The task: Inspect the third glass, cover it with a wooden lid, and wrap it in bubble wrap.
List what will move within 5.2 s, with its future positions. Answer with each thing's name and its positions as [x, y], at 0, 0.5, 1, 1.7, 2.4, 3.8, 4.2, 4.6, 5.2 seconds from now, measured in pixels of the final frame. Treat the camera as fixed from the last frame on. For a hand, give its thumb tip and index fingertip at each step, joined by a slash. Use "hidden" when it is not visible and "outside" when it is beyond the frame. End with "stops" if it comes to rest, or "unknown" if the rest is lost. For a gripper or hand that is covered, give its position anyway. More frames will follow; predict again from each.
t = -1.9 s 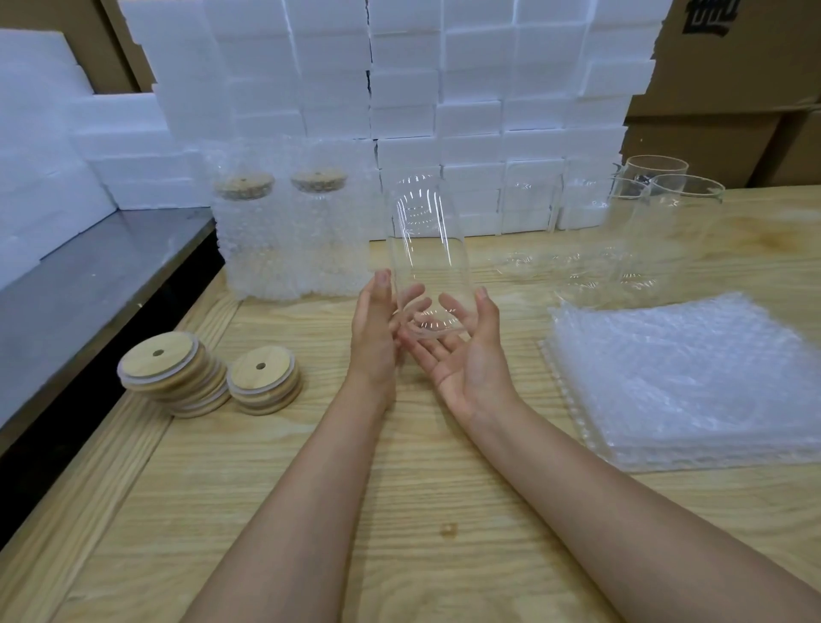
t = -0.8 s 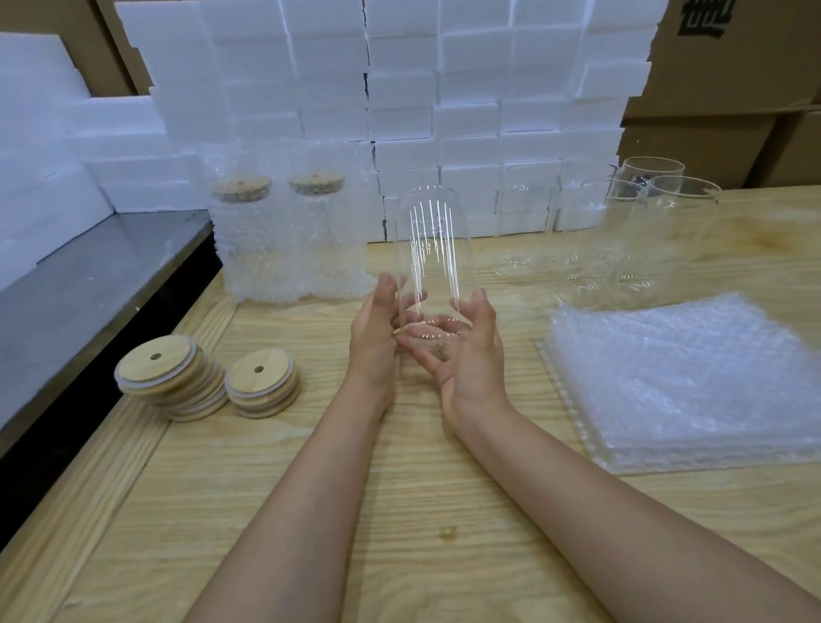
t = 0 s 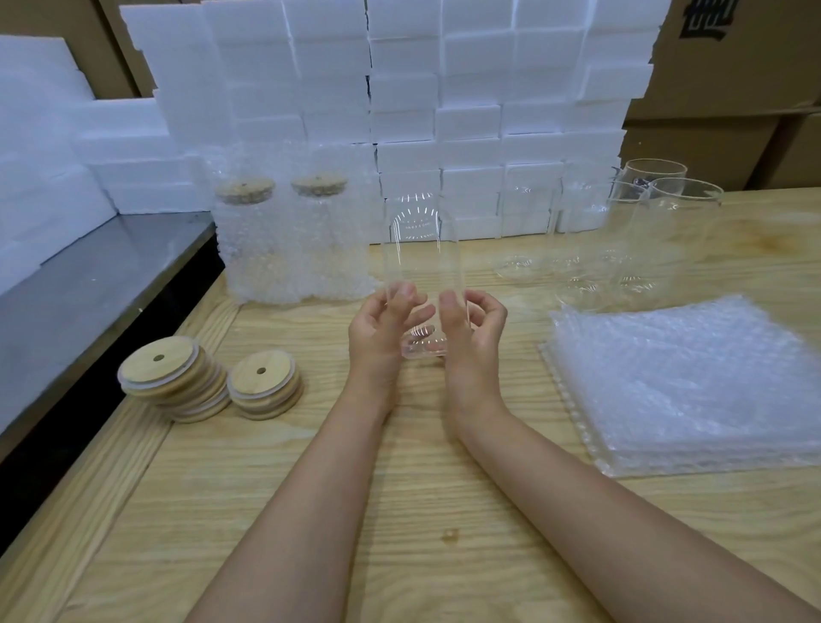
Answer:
clear drinking glass: [425, 275] [431, 270] [419, 273] [422, 274] [420, 272] [450, 283] [430, 287] [435, 302] [432, 297]
left hand: [412, 292]/[415, 289] [387, 278]/[408, 276] [410, 276]/[416, 287] [388, 278]/[408, 276] [424, 291]/[402, 269] [464, 336]/[416, 265] [463, 339]/[409, 275] [469, 334]/[411, 263] [464, 329]/[408, 265]
right hand: [433, 286]/[461, 291] [465, 293]/[449, 296] [452, 286]/[454, 291] [452, 297]/[453, 288] [397, 327]/[444, 276] [416, 333]/[462, 262] [422, 333]/[458, 262] [424, 327]/[459, 258] [427, 328]/[457, 258]

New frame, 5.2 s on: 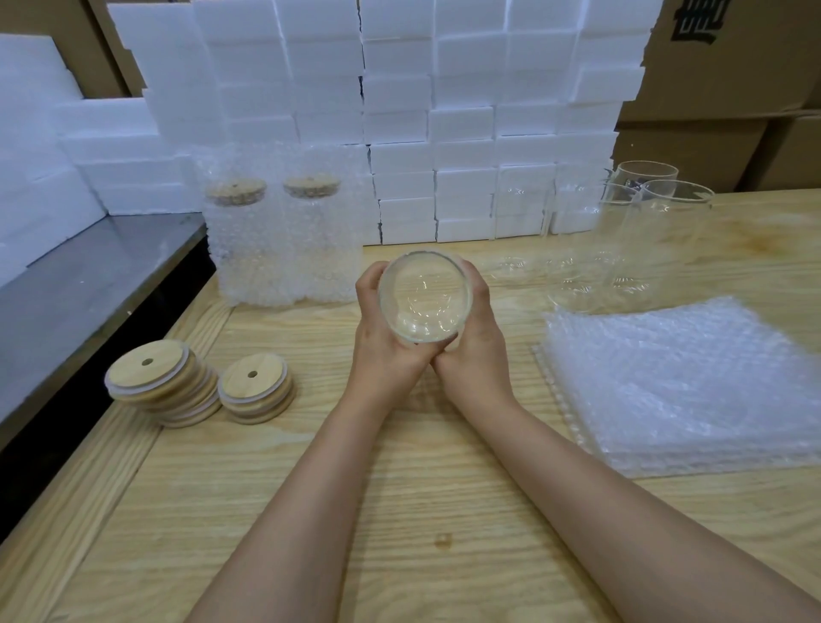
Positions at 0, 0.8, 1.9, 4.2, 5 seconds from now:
round wooden lid: [253, 375] [253, 375] [253, 375] [250, 377] [330, 264]
right hand: [420, 330]/[450, 260] [416, 335]/[450, 269] [412, 338]/[453, 260] [271, 401]/[256, 356] [350, 259]/[353, 230]

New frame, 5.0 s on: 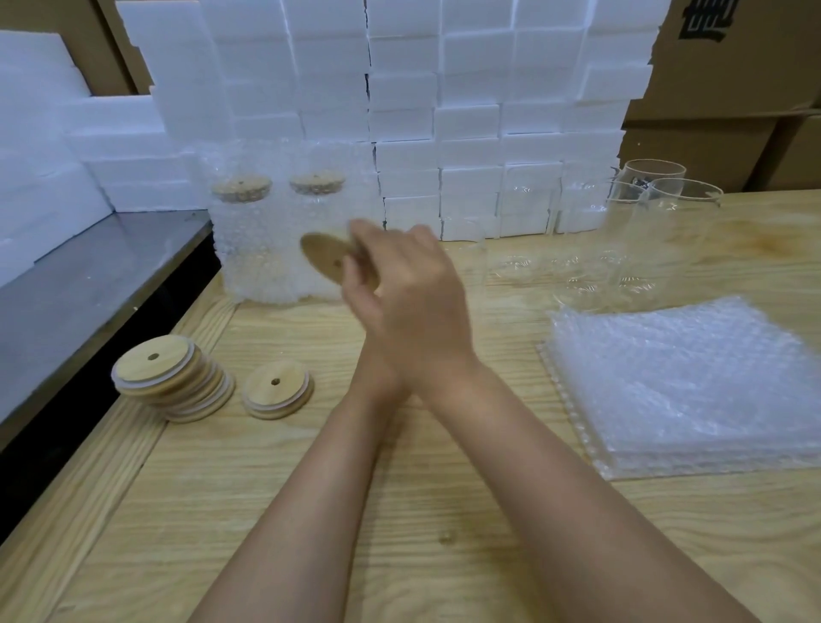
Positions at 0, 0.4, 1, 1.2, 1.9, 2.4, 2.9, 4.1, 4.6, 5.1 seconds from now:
clear drinking glass: hidden [449, 294] [452, 295] [454, 296] [448, 309] [437, 299] [427, 271] stops
round wooden lid: [336, 259] [448, 215] [447, 224] [448, 224] [434, 240] [439, 229] [430, 218] stops
bubble wrap pouch: [693, 376] [693, 376] [693, 376] [693, 376] [693, 376] [693, 376] [682, 378] [479, 385] [481, 400] [471, 389]
right hand: [356, 255]/[359, 226] [469, 189]/[465, 162] [483, 225]/[493, 229] [488, 227]/[500, 215] [390, 251]/[404, 219] [413, 245]/[444, 185] [693, 329]/[698, 334] [418, 362]/[411, 344] [446, 311]/[433, 266] [455, 301]/[461, 273]

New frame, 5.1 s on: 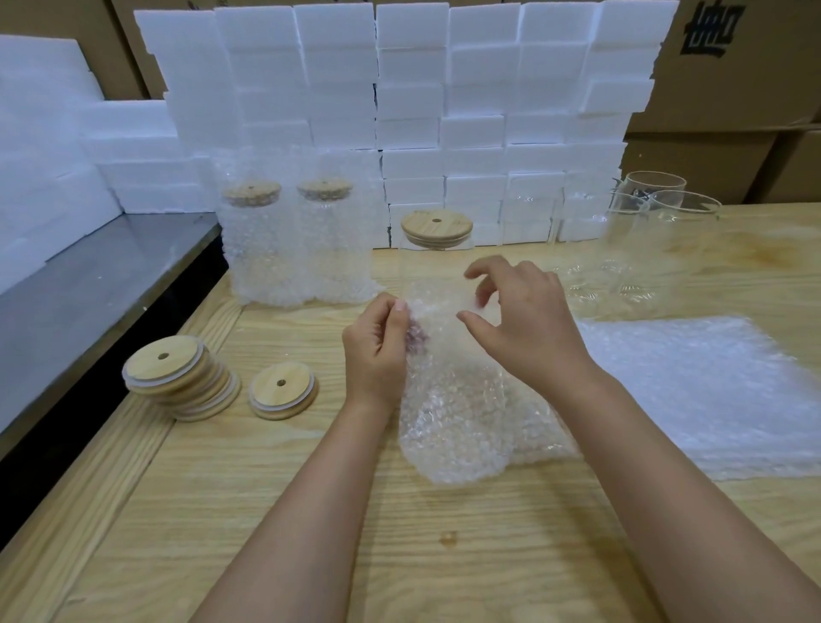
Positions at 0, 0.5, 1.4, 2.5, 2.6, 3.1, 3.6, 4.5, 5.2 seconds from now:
clear drinking glass: [435, 276] [435, 276] [435, 276] [495, 230] [504, 235] [500, 253] [463, 285] [459, 277] [444, 300]
round wooden lid: [436, 226] [436, 226] [436, 226] [551, 159] [557, 168] [521, 173] [461, 207] [462, 196] [439, 228]
bubble wrap pouch: [475, 392] [484, 399] [500, 410] [503, 407] [503, 406] [501, 401] [468, 372] [454, 315] [451, 304]
left hand: [399, 301]/[407, 333] [398, 304]/[407, 334] [427, 318]/[431, 319] [439, 327]/[442, 324] [437, 325]/[440, 323] [449, 313]/[441, 309] [435, 282]/[387, 246] [472, 331]/[422, 262] [467, 322]/[449, 295]
right hand: [459, 307]/[465, 280] [465, 309]/[471, 310] [465, 253]/[485, 228] [526, 162]/[554, 158] [529, 169]/[559, 166] [487, 188]/[528, 161] [431, 231]/[467, 193] [433, 227]/[470, 189] [454, 218]/[454, 208]

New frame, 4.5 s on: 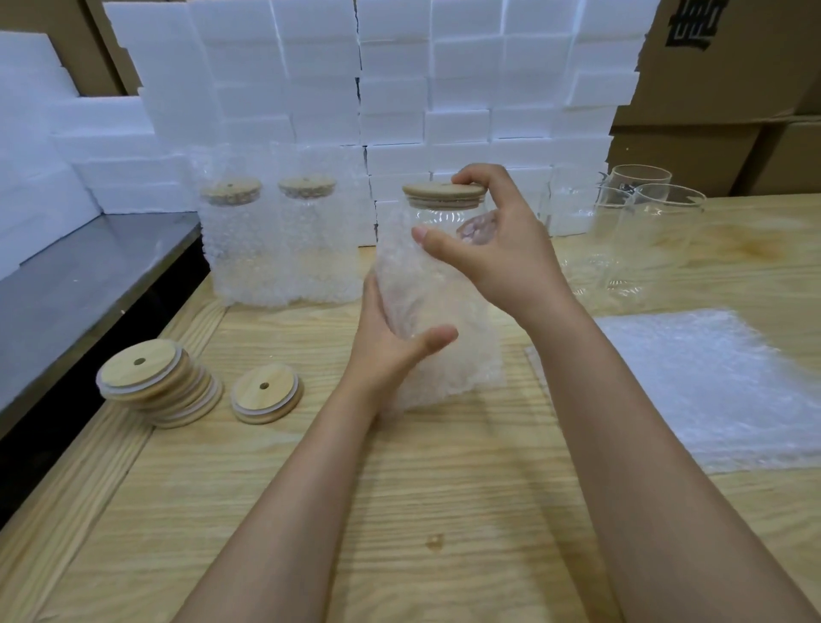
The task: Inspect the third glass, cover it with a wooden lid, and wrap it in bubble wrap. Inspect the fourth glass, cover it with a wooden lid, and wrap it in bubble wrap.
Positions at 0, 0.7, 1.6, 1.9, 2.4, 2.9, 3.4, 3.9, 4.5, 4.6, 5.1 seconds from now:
clear drinking glass: [440, 276] [427, 300] [427, 293] [431, 292] [432, 278] [396, 283] [407, 296] [395, 247] [371, 237] stops
round wooden lid: [444, 193] [422, 225] [426, 217] [432, 221] [433, 206] [376, 213] [403, 233] [395, 193] [370, 184] stops
bubble wrap pouch: [437, 315] [434, 303] [429, 280] [432, 277] [435, 265] [401, 270] [411, 281] [400, 232] [375, 225] stops
left hand: [456, 330]/[407, 260] [452, 321]/[435, 294] [461, 320]/[434, 259] [456, 312]/[401, 268] [465, 325]/[406, 271] [430, 314]/[394, 276] [421, 342]/[403, 288] [351, 313]/[351, 278] [353, 316]/[366, 290] [353, 315]/[365, 290] [360, 319]/[378, 296]
right hand: [415, 225]/[452, 185] [436, 215]/[437, 205] [426, 295]/[441, 244] [423, 297]/[443, 251] [401, 263]/[471, 226] [434, 265]/[430, 243] [404, 346]/[420, 281] [376, 283]/[427, 245] [348, 269]/[420, 228] [357, 260]/[425, 218] [506, 224]/[503, 178]

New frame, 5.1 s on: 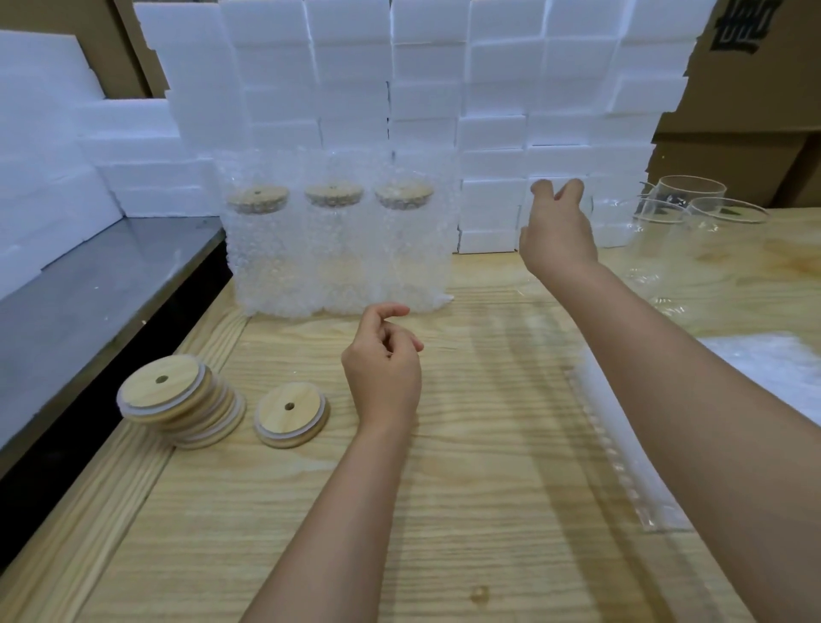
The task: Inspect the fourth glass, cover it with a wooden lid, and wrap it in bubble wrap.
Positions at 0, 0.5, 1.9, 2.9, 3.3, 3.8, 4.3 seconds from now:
clear drinking glass: [552, 241] [477, 306] [458, 323] [467, 334] [445, 314] [446, 316] [465, 332]
left hand: [389, 336]/[410, 313] [469, 342]/[401, 273] [479, 355]/[433, 279] [472, 350]/[441, 287] [482, 342]/[417, 275] [469, 344]/[415, 278] [483, 361]/[442, 285]
right hand: [544, 236]/[542, 188] [483, 291]/[459, 241] [429, 353]/[489, 287] [439, 305]/[486, 292] [415, 357]/[448, 267] [470, 296]/[458, 273] [452, 283]/[485, 281]

